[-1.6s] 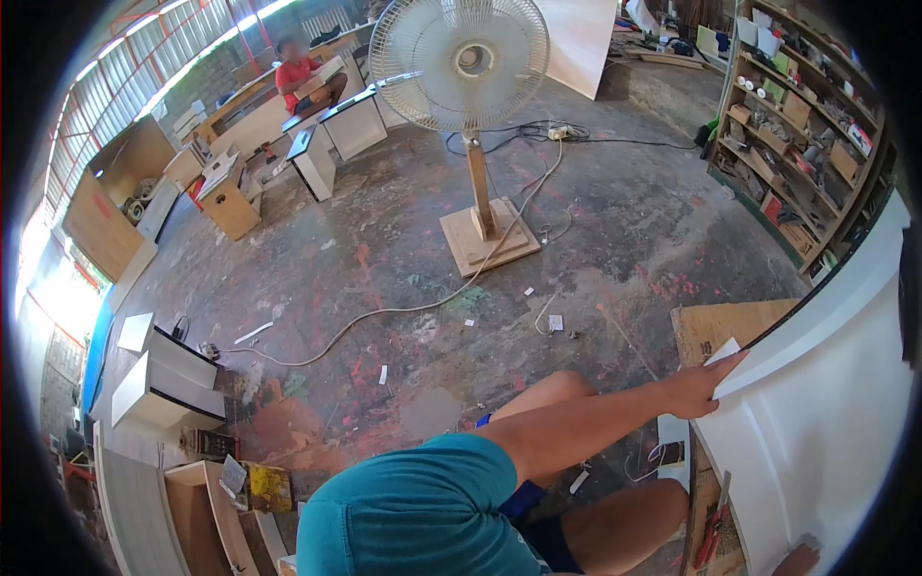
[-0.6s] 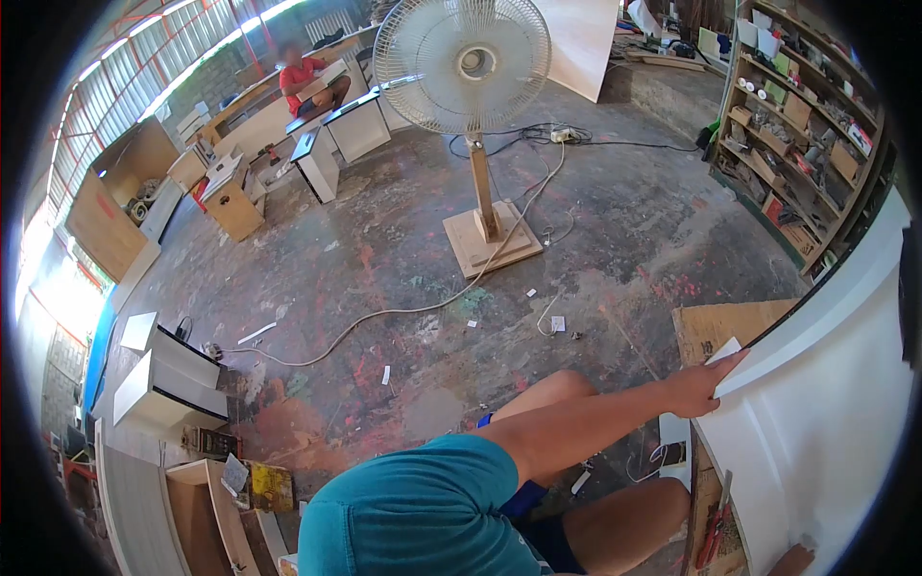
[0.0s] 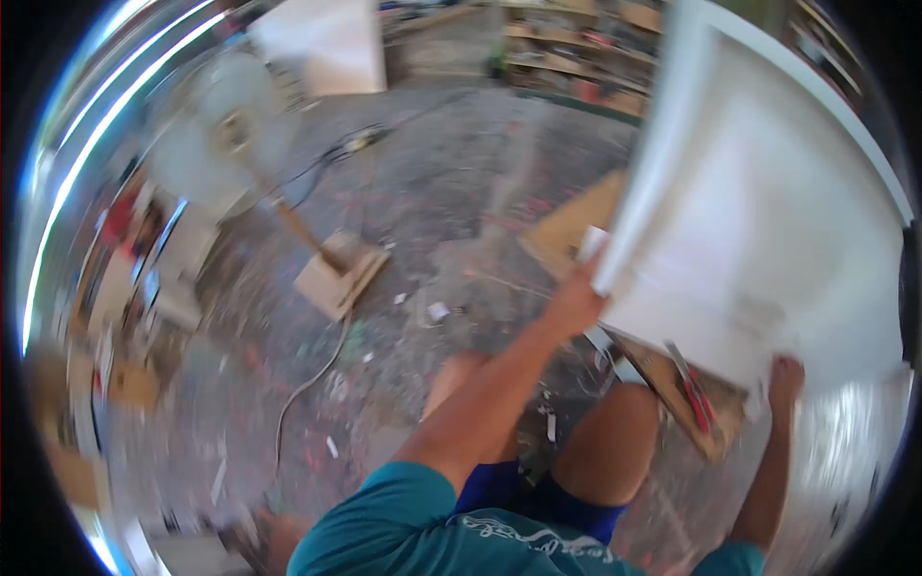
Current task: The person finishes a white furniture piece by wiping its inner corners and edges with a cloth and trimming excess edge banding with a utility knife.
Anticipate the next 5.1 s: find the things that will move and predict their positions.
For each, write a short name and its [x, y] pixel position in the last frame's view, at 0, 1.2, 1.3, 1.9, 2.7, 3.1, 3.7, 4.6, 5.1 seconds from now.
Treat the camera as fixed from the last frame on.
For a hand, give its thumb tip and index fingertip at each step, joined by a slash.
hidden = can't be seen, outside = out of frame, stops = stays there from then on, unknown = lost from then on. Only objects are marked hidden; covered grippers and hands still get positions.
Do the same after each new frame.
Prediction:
white open cabinet: [764, 223] [738, 180] [744, 170] hidden hidden [760, 253] stops
stained white cloth: [756, 400] [773, 399] [775, 399] hidden hidden hidden [677, 245] [632, 308] [632, 308]
left hand: [602, 296]/[597, 247] [588, 85]/[570, 53] outside unknown
right hand: [780, 361]/[783, 365] [824, 385]/[832, 391] [819, 376]/[828, 385] unknown

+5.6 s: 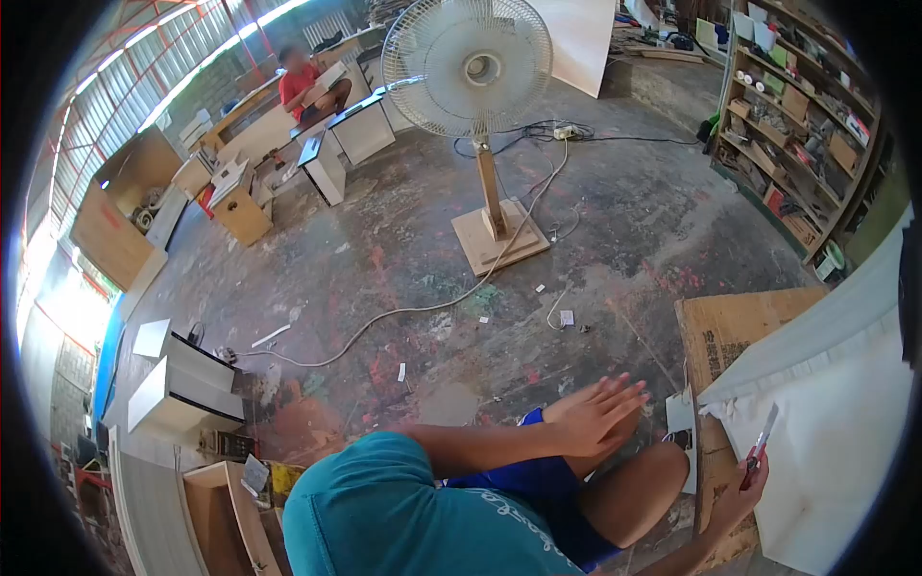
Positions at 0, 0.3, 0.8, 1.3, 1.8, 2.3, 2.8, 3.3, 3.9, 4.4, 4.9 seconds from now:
stained white cloth: [723, 410] [723, 410] [723, 410] [723, 410] [723, 410] [723, 410] [741, 405] [736, 406] [730, 412] [736, 409] [743, 405]
red utility knife: [758, 449] [766, 424] [761, 426] [771, 428] [767, 449] [774, 430] [779, 422] [771, 411] hidden hidden [794, 400]
left hand: [620, 438]/[646, 395] [579, 441]/[595, 393] [528, 463]/[535, 409] [569, 475]/[599, 443] [671, 482]/[706, 461] [704, 479]/[734, 447] [750, 390]/[761, 351] [791, 389]/[807, 313] [782, 372]/[830, 311] [781, 386]/[822, 319] [791, 373]/[805, 335]
right hand: [746, 463]/[761, 451] [759, 430]/[767, 422] [754, 433]/[761, 424] [757, 443]/[756, 436] [762, 454]/[760, 448] [762, 441]/[770, 440] [770, 430]/[772, 434] [762, 419]/[765, 423] [765, 409]/[770, 408] [789, 411]/[788, 395] [785, 415]/[784, 415]

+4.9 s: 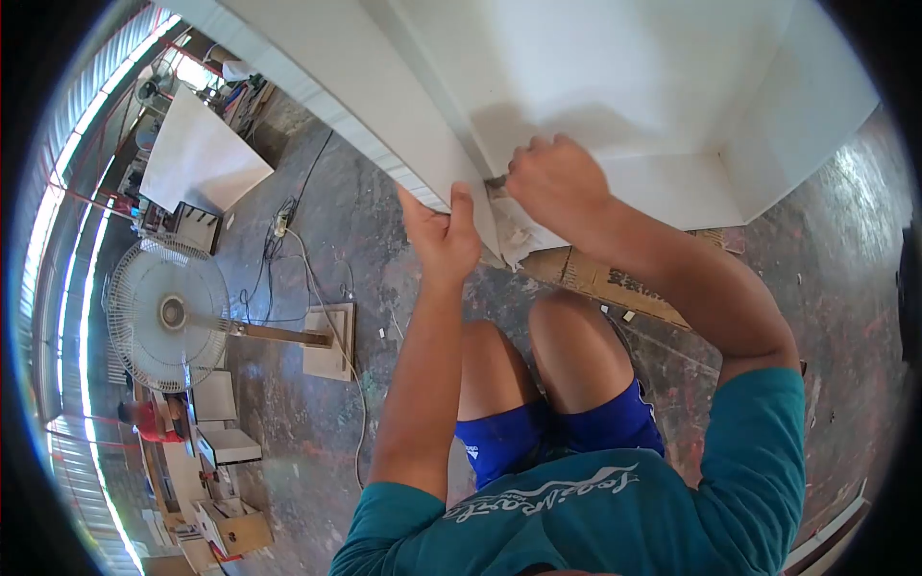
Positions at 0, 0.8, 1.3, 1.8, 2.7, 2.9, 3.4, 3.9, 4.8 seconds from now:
stained white cloth: [511, 230] [511, 218] [519, 228] [522, 234] [525, 238] [530, 242] [520, 256] [540, 237] [552, 228]
red utility knife: [504, 181] [498, 166] [503, 196] [525, 213] [517, 209] [525, 219] [529, 256] [539, 210] [562, 191]
right hand: [536, 188]/[537, 188] [523, 163]/[528, 162] [533, 194]/[532, 196] [544, 217]/[555, 212] [539, 216]/[545, 212] [549, 228]/[554, 225] [551, 269]/[557, 264] [556, 215]/[564, 215] [578, 192]/[584, 190]

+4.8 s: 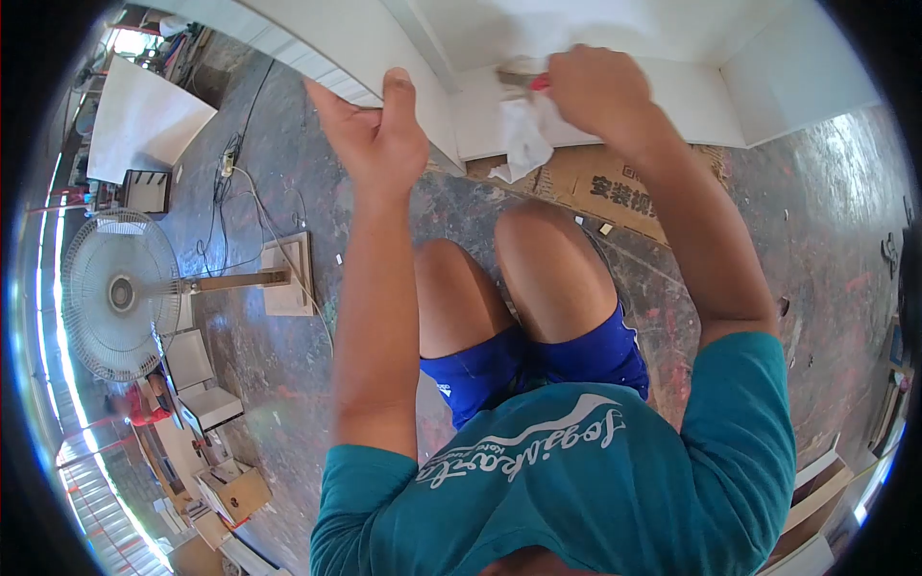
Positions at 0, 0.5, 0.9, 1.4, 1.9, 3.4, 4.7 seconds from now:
stained white cloth: [521, 130] [535, 125] [526, 130] [519, 137] [534, 133] [474, 161] [427, 97]
red utility knife: [537, 82] [539, 80] [507, 88] [512, 107] [532, 98] [734, 107] [734, 107]
right hand: [558, 84]/[565, 84] [552, 84]/[565, 78] [528, 93]/[538, 87] [541, 115]/[546, 113] [557, 106]/[557, 103] [440, 74]/[435, 67] [417, 37]/[417, 37]

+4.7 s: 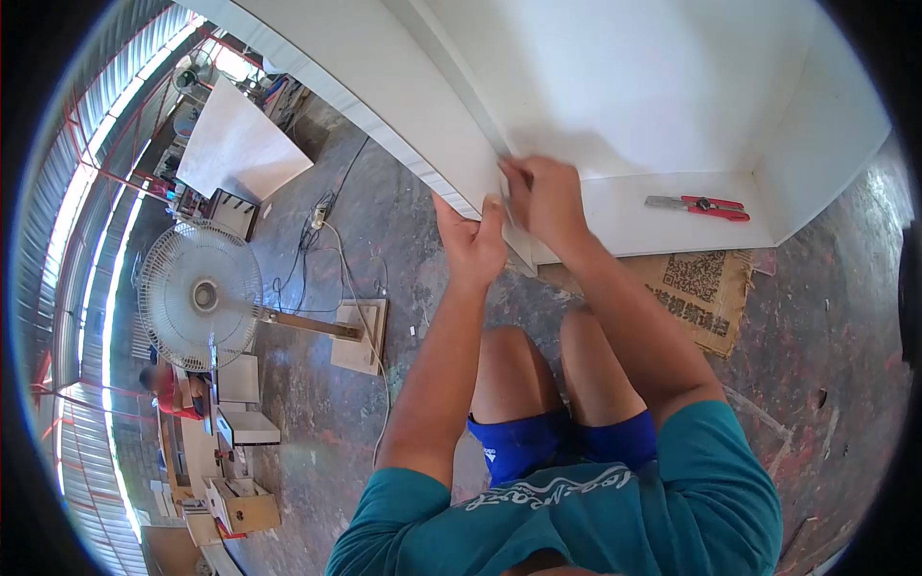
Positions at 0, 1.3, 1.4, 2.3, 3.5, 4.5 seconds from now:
stained white cloth: [514, 213] [468, 83] [478, 95] [338, 64] [532, 198] [502, 138]
left hand: [491, 197]/[456, 163] [490, 194]/[453, 149] [490, 197]/[453, 152] [498, 203]/[468, 169] [493, 196]/[443, 146] [493, 187]/[457, 151]
right hand: [510, 165]/[510, 164] outside outside unknown

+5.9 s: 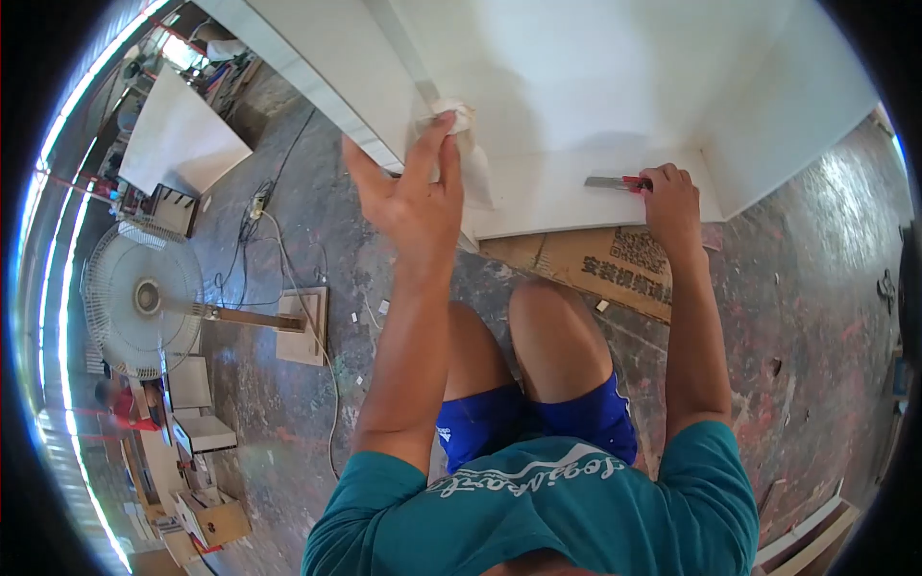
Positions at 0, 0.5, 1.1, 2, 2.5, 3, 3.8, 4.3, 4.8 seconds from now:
stained white cloth: [464, 141] [451, 131] [494, 196] [477, 203] [458, 155] [436, 108] [427, 86] [435, 106] [417, 66]
red utility knife: [631, 183] [554, 165] [563, 191] [491, 202] [471, 166] [454, 131] [446, 118] [456, 141] [437, 103]
left hand: [443, 139]/[450, 120] [433, 135]/[438, 123] [426, 144]/[387, 104] [396, 106]/[366, 79] [402, 116]/[367, 85] stops
right hand: [650, 193]/[649, 169] [556, 196]/[570, 150] [570, 211]/[567, 183] [502, 223]/[492, 193] [481, 201]/[474, 163] [464, 151]/[456, 110] [454, 146]/[449, 101] [460, 158]/[456, 120] [446, 130]/[441, 87]

